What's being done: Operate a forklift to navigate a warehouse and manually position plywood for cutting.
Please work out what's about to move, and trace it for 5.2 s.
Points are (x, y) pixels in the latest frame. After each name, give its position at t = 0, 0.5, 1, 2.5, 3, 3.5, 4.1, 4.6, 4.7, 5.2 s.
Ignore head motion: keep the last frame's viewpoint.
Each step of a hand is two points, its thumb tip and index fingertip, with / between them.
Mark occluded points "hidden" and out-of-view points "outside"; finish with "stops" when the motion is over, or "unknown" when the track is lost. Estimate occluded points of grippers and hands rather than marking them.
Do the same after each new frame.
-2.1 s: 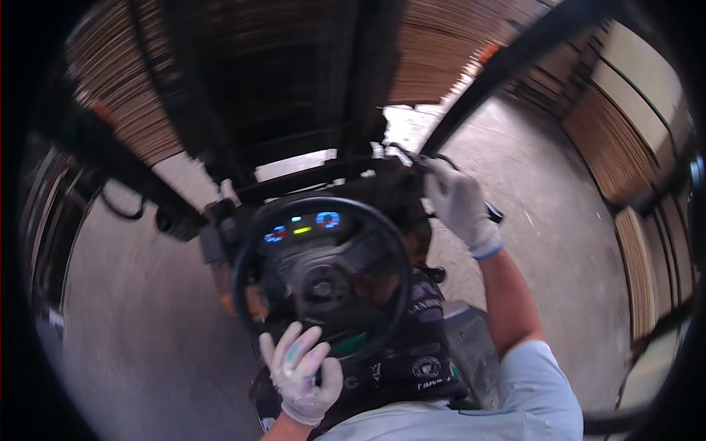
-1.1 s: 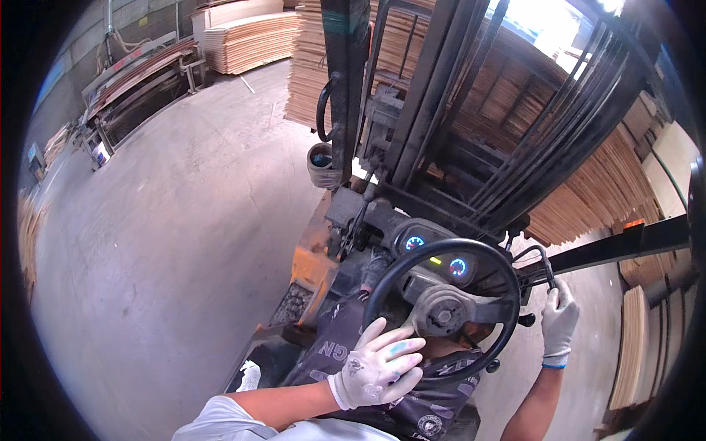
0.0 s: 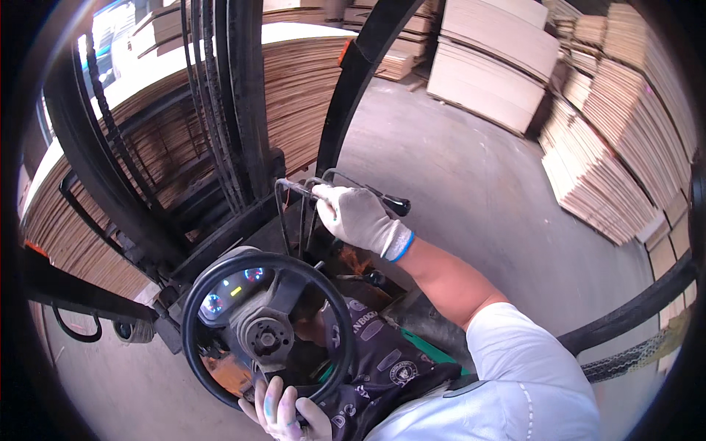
black forklift steering wheel: (268, 334) (286, 335) (300, 328) outside outside (317, 390) (335, 379) outside outside (306, 417)
first black-knobbed hydraulic lever (lift): (331, 203) (367, 240) (354, 246) (356, 306) (365, 285) (369, 219) (365, 216) (358, 243) (356, 244) (355, 220)
left hand: (299, 395)/(289, 386) (298, 402)/(287, 390) (207, 300)/(207, 286) (188, 410)/(185, 406) outside (413, 402)/(412, 397) (408, 298)/(410, 286) outside outside outside
right hand: (322, 204)/(318, 193) (371, 259)/(375, 226) (348, 219)/(343, 226) (360, 336)/(353, 307) (350, 303)/(335, 277) (373, 229)/(348, 207) (377, 219)/(363, 209) (355, 270)/(345, 255) (356, 276)/(346, 260) (359, 249)/(349, 232)

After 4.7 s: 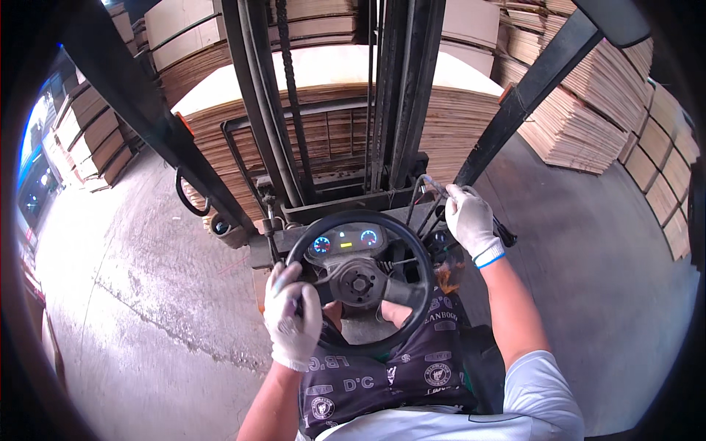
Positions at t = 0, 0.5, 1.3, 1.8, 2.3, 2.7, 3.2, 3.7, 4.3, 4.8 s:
black forklift steering wheel: (360, 283) (376, 267) (378, 293) (380, 265) (438, 233) (459, 238) (469, 242) (448, 242) (393, 250) (402, 229)
first black-knobbed hydraulic lever (lift): (458, 206) (463, 192) (472, 206) (482, 221) stops
second black-knobbed hydraulic lever (tilt): (484, 219) (484, 219) (484, 219) (484, 219) (492, 213) (499, 207) (497, 185) (512, 199) (495, 212) (497, 209)
left hand: (305, 288)/(306, 285) (382, 327)/(381, 322) (387, 345)/(386, 341) (386, 322)/(387, 311) (428, 283)/(429, 276) (466, 288)/(467, 280) (471, 288)/(473, 284) (439, 301)/(442, 290) (357, 288)/(358, 271) (413, 182)/(411, 171)
right hand: (452, 201)/(449, 192) (459, 187)/(456, 178) (471, 203)/(468, 193) (469, 225)/(476, 209) (454, 208)/(447, 212) (525, 210)/(511, 206) (514, 155)/(507, 164) (497, 160)/(491, 169) (501, 192)/(495, 190) (497, 191)/(491, 188)

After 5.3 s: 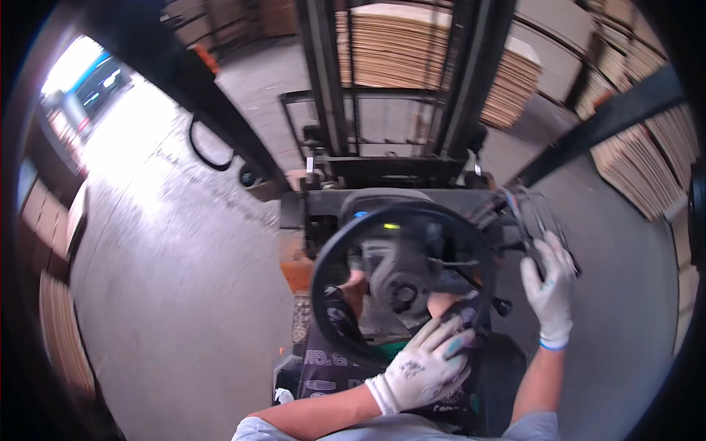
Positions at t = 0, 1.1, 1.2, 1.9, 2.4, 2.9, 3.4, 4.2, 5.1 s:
black forklift steering wheel: (404, 289) (403, 310) (392, 320) (340, 382) (370, 358) (394, 371) (361, 372) (364, 352) (373, 341)
first black-knobbed hydraulic lever (lift): (537, 256) (537, 256) (537, 256) (537, 256) (537, 256) (537, 256) (537, 256) (504, 319) (505, 313)
second black-knobbed hydraulic lever (tilt): (557, 251) (562, 267) (555, 280) (554, 324) stops
left hand: (464, 373)/(459, 361) (492, 372)/(493, 351) (506, 336)/(505, 314) (278, 349)/(279, 343) (331, 414)/(335, 413) (492, 344)/(495, 334) (288, 329)/(289, 326) (377, 419)/(375, 417) (436, 401)/(440, 390)
right hand: (531, 262)/(540, 245) (547, 280)/(550, 267) (542, 286)/(546, 272) (539, 342)/(554, 319) (505, 280)/(496, 274) (491, 251)/(483, 252) (516, 368)/(520, 355) (500, 343)/(516, 322) (500, 315)/(513, 295)

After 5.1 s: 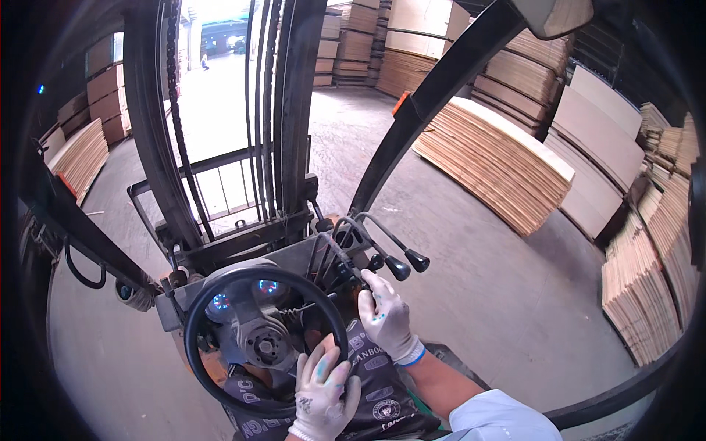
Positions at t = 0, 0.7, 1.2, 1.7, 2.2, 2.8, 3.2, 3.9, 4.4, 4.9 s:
black forklift steering wheel: (266, 344) (261, 353) (262, 365) (260, 354) (277, 357) (269, 356) (267, 357) (272, 359) (277, 367) (275, 361)
first black-knobbed hydraulic lever (lift): (364, 284) (356, 301) (359, 292) (359, 292) (359, 292) (359, 292) (359, 292) (380, 320) (403, 308) (402, 301)
second black-knobbed hydraulic lever (tilt): (396, 267) (396, 267) (395, 254) (380, 243) (385, 246) (385, 232) (380, 234) (394, 269) (407, 302) (407, 302)
left hand: (352, 379)/(346, 366) (335, 282)/(325, 272) (208, 338)/(207, 339) (295, 412)/(290, 410) (382, 351)/(373, 341) (377, 342)/(367, 344) (306, 416)/(301, 417) (355, 301)/(345, 303) (257, 408)/(258, 412) (279, 413)/(279, 415)
right hand: (366, 291)/(367, 271) (373, 292)/(370, 268) (375, 259)/(371, 238) (354, 242)/(352, 224) (371, 240)/(365, 225) (371, 203)/(366, 197) (366, 205)/(364, 198) (374, 295)/(377, 267) (384, 290)/(386, 268) (381, 287)/(382, 269)

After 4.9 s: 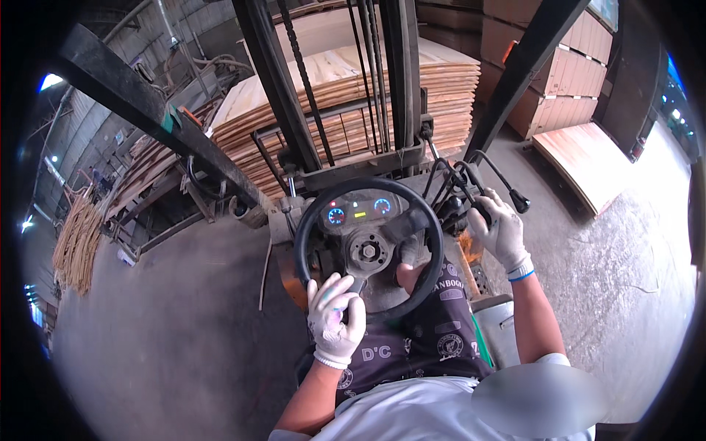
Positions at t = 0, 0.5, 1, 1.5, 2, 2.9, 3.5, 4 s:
black forklift steering wheel: (368, 250) (368, 248) (366, 248) (364, 254) (366, 253) (370, 253) (368, 248) (365, 236)
first black-knobbed hydraulic lever (lift): (481, 215) (483, 224) (483, 224) (480, 231) (477, 215) (490, 216) (490, 216) (465, 198)
left hand: (354, 298)/(353, 299) (354, 297)/(351, 298) (354, 299)/(353, 299) (358, 304)/(356, 302) (356, 304)/(356, 303) (359, 308)/(358, 303) (446, 282)/(442, 270) (344, 166)/(343, 162)
right hand: (473, 215)/(477, 201) (474, 226)/(480, 213) (476, 229)/(481, 214) (475, 231)/(481, 217) (473, 231)/(484, 214) (481, 215)/(483, 205) (469, 258)/(471, 254) (456, 199)/(467, 187)

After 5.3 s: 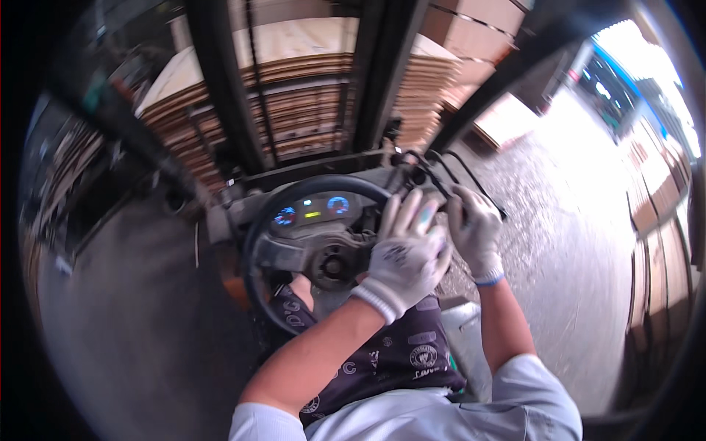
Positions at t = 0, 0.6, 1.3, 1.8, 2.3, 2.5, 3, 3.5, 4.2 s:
black forklift steering wheel: (329, 262) (350, 270) (343, 249) (338, 249) (328, 262) (327, 264) (341, 247) (343, 243) (339, 277)
first black-knobbed hydraulic lever (lift): (455, 206) (469, 204) (457, 194) (455, 195) (465, 195) (469, 194) (459, 195) (455, 186) (479, 193)
left hand: (440, 245)/(430, 235) (405, 184)/(394, 185) (427, 190)/(417, 189) (423, 294)/(413, 285) (310, 297)/(301, 285) (295, 249)/(280, 230) (402, 171)/(387, 157) (429, 283)/(418, 274) (318, 298)/(303, 284)
right hand: (450, 198)/(449, 190) (473, 202)/(471, 193) (459, 188)/(459, 181) (451, 188)/(450, 179) (466, 194)/(465, 186) (469, 193)/(468, 186) (457, 187)/(457, 179) (455, 181)/(455, 174) (478, 192)/(479, 181)

